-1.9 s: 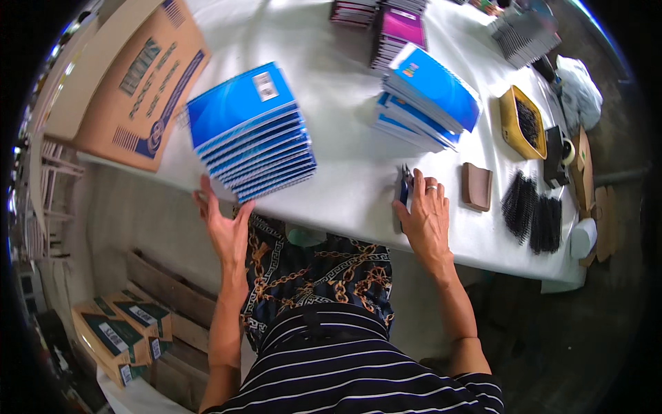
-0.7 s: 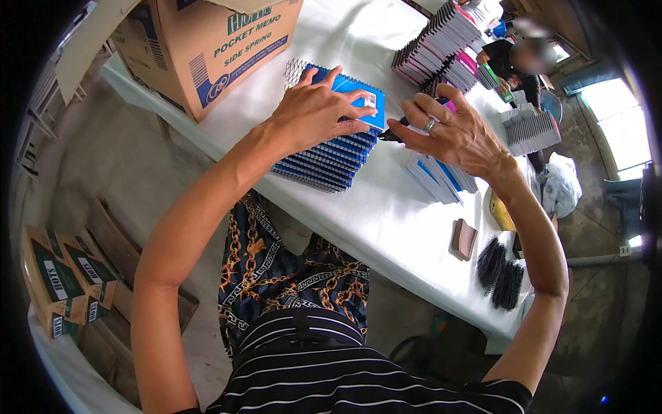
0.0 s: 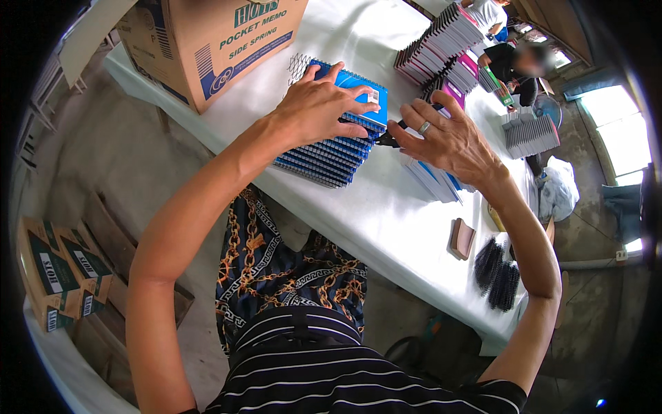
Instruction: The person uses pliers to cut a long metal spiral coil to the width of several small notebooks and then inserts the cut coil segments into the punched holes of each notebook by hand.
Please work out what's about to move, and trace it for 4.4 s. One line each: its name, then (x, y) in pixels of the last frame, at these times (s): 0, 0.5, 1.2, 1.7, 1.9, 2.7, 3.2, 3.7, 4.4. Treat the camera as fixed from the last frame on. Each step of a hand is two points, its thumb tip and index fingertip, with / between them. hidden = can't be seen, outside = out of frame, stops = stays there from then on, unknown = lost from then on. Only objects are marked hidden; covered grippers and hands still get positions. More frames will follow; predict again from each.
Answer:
blue-handled cutting pliers: (391, 138) (386, 142) (379, 150) (378, 149) (377, 151) (376, 161) (376, 152) (370, 160) (369, 166)
left hand: (365, 139)/(370, 112) (355, 145)/(374, 109) (348, 146)/(377, 107) (346, 144)/(377, 107) (346, 144)/(376, 106) (335, 147)/(377, 102) (336, 147)/(378, 100) (333, 150)/(376, 98) (334, 159)/(386, 117)
right hand: (411, 140)/(403, 129) (407, 145)/(396, 132) (401, 153)/(395, 143) (404, 146)/(391, 138) (405, 177)/(401, 163) (400, 160)/(385, 148) (394, 159)/(386, 141) (392, 173)/(390, 158) (384, 179)/(382, 156)

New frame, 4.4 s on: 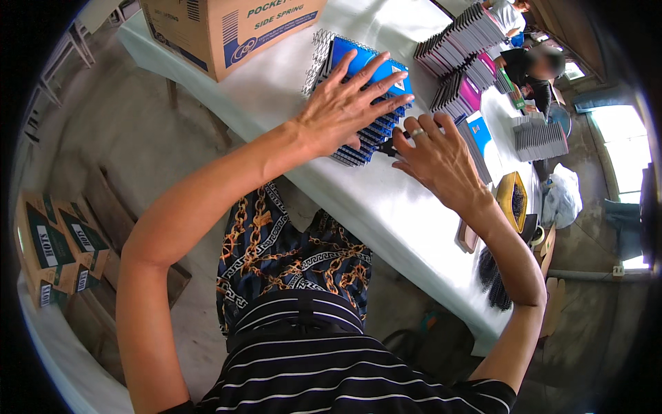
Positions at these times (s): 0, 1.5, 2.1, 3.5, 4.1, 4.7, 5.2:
stack of blue spiral notebooks with barcode: (360, 101) (360, 101) (360, 101) (360, 101) (360, 101) (359, 109) (336, 107)
blue-handled cutting pliers: (390, 148) (378, 160) (372, 166) (365, 172) (423, 205) stops
right hand: (403, 162)/(404, 139) (406, 162)/(391, 152) (397, 168)/(387, 160) (381, 186)/(382, 173) (398, 39)/(367, 64) (398, 121)/(349, 120) (306, 189)/(348, 147)

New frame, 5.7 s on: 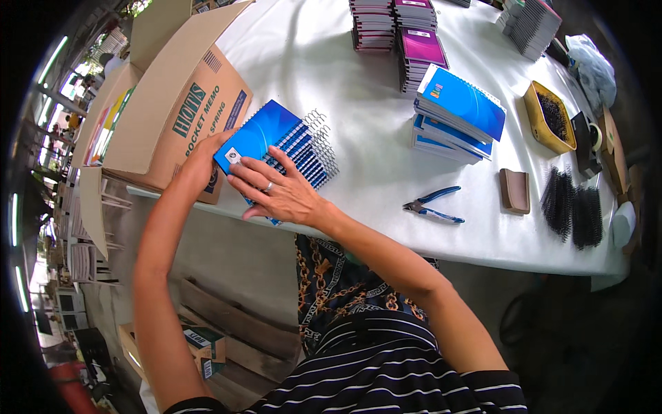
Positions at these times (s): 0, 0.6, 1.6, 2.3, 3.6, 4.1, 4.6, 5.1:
blue-handled cutting pliers: (431, 206) (401, 198) (310, 177) (305, 168) (311, 170) (312, 180) (318, 184) (319, 186)
left hand: (235, 129)/(245, 133) (303, 161)/(299, 132) (302, 133)/(336, 108) (304, 135)/(341, 103) (300, 141)/(342, 113) (300, 145)/(339, 119) (304, 148)/(337, 132) (308, 156)/(333, 144)
right hand: (244, 214)/(232, 178) (417, 202)/(407, 189) (323, 146)/(287, 192) (321, 144)/(294, 188) (326, 146)/(295, 190) (326, 152)/(293, 195) (332, 156)/(300, 196) (333, 162)/(302, 204)

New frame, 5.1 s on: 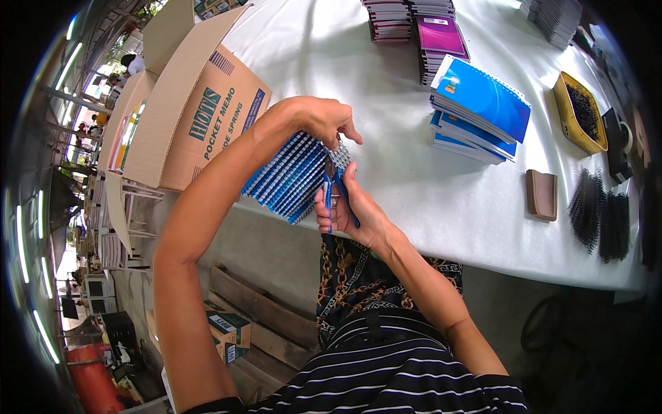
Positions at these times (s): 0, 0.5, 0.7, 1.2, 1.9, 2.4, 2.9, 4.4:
blue-handled cutting pliers: (335, 186) (338, 190) (338, 190) (341, 194) (344, 202) (347, 204) (347, 199) (464, 188)
left hand: (330, 152)/(357, 140) (329, 154)/(350, 145) (331, 154)/(351, 146) (330, 156)/(352, 148) (338, 163)/(359, 156) (340, 162)/(358, 159) (341, 164)/(354, 160) (349, 226)/(348, 202)
right hand: (354, 160)/(322, 201) (355, 163)/(324, 202) (355, 167)/(328, 207) (357, 166)/(325, 204) (359, 175)/(334, 214) (362, 176)/(335, 213) (359, 178)/(334, 211) (361, 194)/(355, 152)

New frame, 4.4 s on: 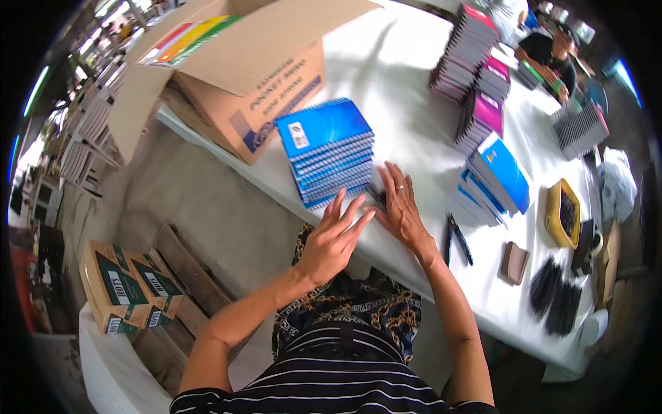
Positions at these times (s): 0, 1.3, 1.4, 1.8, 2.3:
left hand: (356, 235)/(369, 213) (336, 206)/(288, 176) (336, 206)/(289, 176) (332, 207)/(288, 179) (330, 206)/(295, 181)
right hand: (370, 211)/(385, 174) (551, 198)/(553, 199) (537, 201)/(540, 203) (468, 216)/(474, 215) (488, 210)/(492, 206)

